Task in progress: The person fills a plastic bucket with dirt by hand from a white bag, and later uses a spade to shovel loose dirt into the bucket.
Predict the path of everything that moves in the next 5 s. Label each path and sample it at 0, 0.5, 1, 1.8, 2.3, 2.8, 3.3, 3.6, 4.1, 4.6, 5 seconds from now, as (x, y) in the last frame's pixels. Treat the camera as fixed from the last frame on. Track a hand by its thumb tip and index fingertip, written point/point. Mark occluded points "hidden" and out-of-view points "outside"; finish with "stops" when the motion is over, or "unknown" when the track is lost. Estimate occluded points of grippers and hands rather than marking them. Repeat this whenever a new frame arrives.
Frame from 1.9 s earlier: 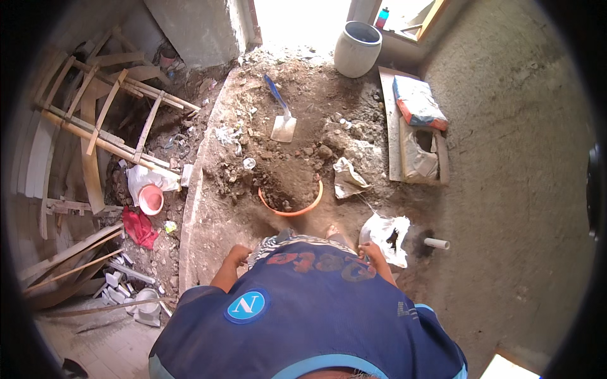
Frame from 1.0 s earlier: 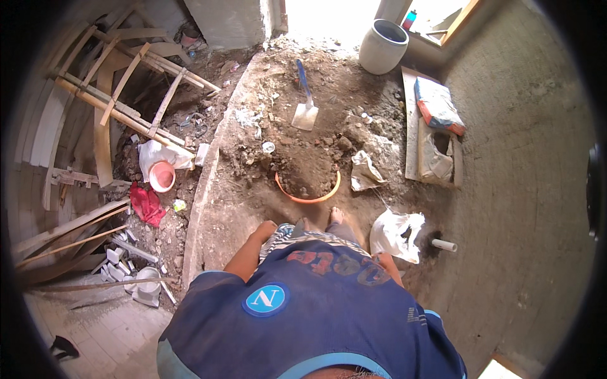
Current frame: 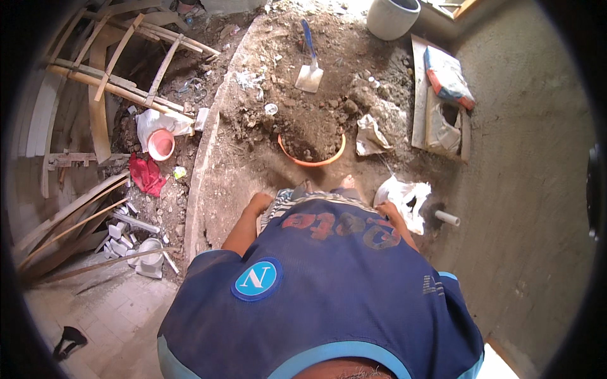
left hand: (275, 199)/(274, 203) (259, 197)/(259, 200) (246, 185)/(240, 181) (248, 181)/(239, 177) (265, 189)/(262, 188) (260, 204)/(256, 206) (259, 195)/(249, 189) (252, 193)/(247, 188) (278, 179)/(273, 174) (286, 177)/(270, 168) (317, 183)/(297, 179)
right hand: (375, 208)/(376, 210) (360, 226)/(358, 228) (358, 210)/(358, 214) (358, 222)/(361, 228) (364, 220)/(364, 223) (367, 212)/(367, 217) (360, 208)/(361, 210) (368, 212)/(369, 216) (354, 268)/(355, 269) (378, 249)/(377, 251) (395, 253)/(393, 256)

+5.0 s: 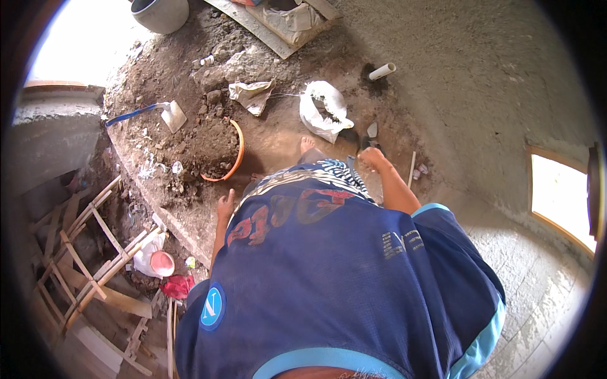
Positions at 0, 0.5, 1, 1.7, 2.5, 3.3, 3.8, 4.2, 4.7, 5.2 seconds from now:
empty white woven sack: hidden hidden hidden (366, 252) (366, 252) (366, 252) (366, 252) (358, 251) (370, 282) (363, 357)
left hand: (235, 189)/(227, 197) (249, 179)/(245, 183) (232, 166)/(232, 174) (304, 195)/(316, 198) (313, 193)/(307, 199) (347, 266)/(350, 261) (372, 261)/(388, 253) (369, 266)/(383, 261) (395, 294)/(397, 289) (365, 368)/(362, 366)
right hand: (358, 158)/(361, 161) (363, 151)/(367, 156) (361, 134)/(363, 136) (248, 40)/(250, 40) (244, 119)/(241, 118) (274, 150)/(275, 148) (232, 251)/(232, 244) (243, 154)/(243, 152) (266, 232)/(264, 227) (350, 321)/(335, 322)

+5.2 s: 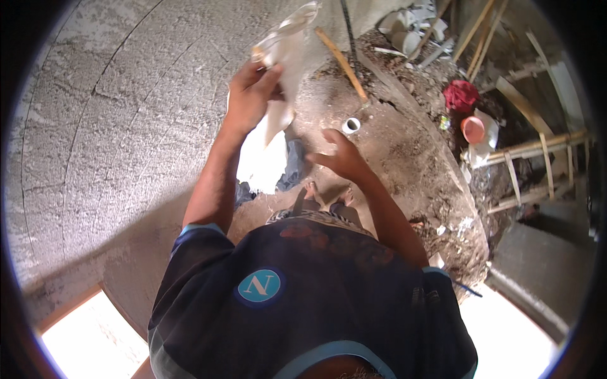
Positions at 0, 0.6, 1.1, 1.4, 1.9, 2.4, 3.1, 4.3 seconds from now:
empty white woven sack: (280, 81) (401, 140) (454, 198) (475, 222) (434, 257) (423, 250) (435, 248) (447, 256)
left hand: (279, 65)/(281, 64) (348, 200)/(366, 143) (447, 210)/(450, 203) (474, 219)/(481, 213) (446, 224)/(452, 227) (429, 219)/(442, 213) (474, 251)/(477, 254) (483, 247)/(487, 242)
right hand: (312, 158)/(325, 132) (470, 151)/(460, 137) (531, 213)/(519, 195) (457, 266)/(477, 250) (456, 286)/(456, 285) (450, 282)/(448, 284) (462, 284)/(465, 280) (482, 281)/(478, 286)

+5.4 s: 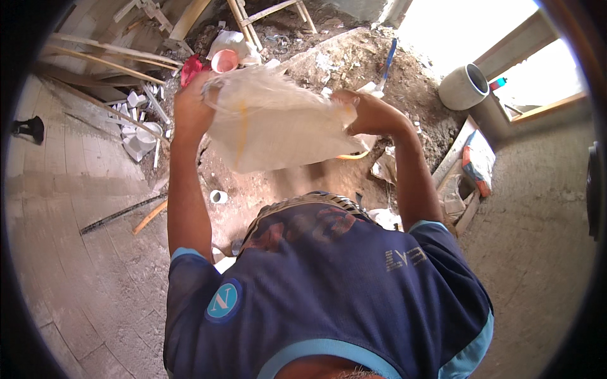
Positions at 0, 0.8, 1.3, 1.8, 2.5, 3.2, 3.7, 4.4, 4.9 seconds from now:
empty white woven sack: (280, 123) (284, 149) (288, 179) (315, 175) (352, 134) (371, 106) (373, 100) (394, 95) (393, 96)
left hand: (217, 82)/(214, 77) (230, 150)/(230, 148) (258, 190)/(265, 184) (278, 141)/(289, 143) (309, 133)/(304, 124) (341, 97)/(339, 105) (336, 74)/(343, 75) (347, 72)/(359, 77) (343, 63)/(352, 69)
right hand: (347, 127)/(338, 103) (325, 120)/(322, 115) (339, 169)/(335, 161) (350, 173)/(349, 169) (387, 120)/(381, 114) (416, 107)/(415, 101) (409, 122)/(406, 116) (434, 103)/(426, 100) (441, 107)/(432, 110)

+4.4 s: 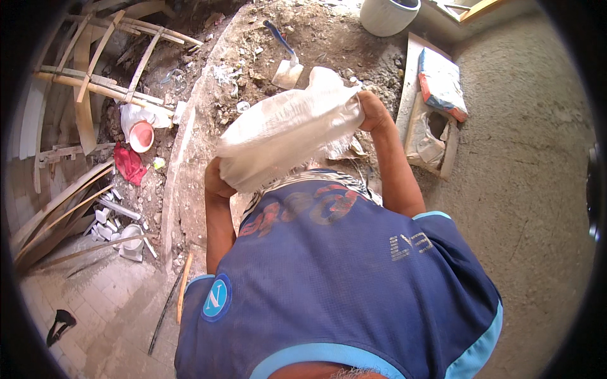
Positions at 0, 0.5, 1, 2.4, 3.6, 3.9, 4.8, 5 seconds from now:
empty white woven sack: (289, 131) (288, 136) (290, 142) (241, 143) (266, 104) (252, 67) (268, 90) (269, 96)
left hand: (221, 152)/(238, 143) (214, 134)/(229, 130) (211, 148)/(244, 137) (211, 175)/(201, 164) (218, 120)/(219, 120) (201, 70)/(205, 70) (241, 114)/(240, 115) (243, 113)/(244, 110)
right hand: (349, 97)/(337, 97) (357, 107)/(347, 116) (357, 94)/(343, 96) (300, 126)/(290, 119) (297, 81)/(300, 89) (277, 44)/(282, 38) (299, 98)/(302, 92) (298, 96)/(303, 96)

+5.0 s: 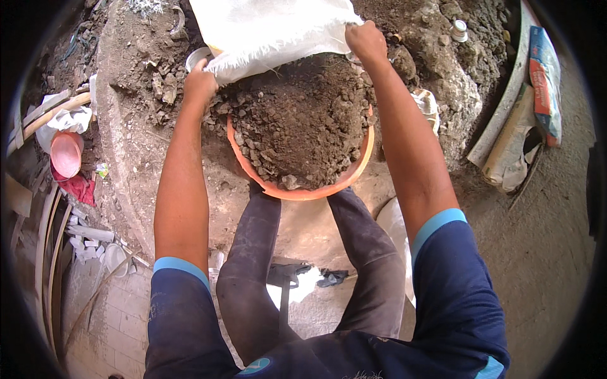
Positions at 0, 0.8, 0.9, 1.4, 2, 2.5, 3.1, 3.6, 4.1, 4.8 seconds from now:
empty white woven sack: (275, 31) (262, 31) (265, 31) (271, 23) (273, 41) stops
orange cut plastic bucket: (301, 131) (301, 131) (301, 131) (301, 131) (301, 131) (297, 136) (300, 139) (295, 137) (297, 160) (292, 108)
left hand: (208, 74)/(211, 62) (213, 54)/(214, 77) (216, 50)/(217, 69) (232, 52)/(228, 60) (220, 116)/(202, 116) (220, 120)/(220, 131) (227, 114)/(232, 120) (231, 118)/(239, 124) (243, 167)/(242, 168) (220, 112)/(230, 112)
right hand: (350, 31)/(359, 30) (323, 13)/(323, 12) (331, 15)/(332, 14) (332, 32)/(337, 32) (382, 100)/(385, 104) (391, 115)/(397, 125) (375, 102)/(365, 116) (371, 109)/(362, 117) (366, 151)/(356, 161) (373, 90)/(361, 107)

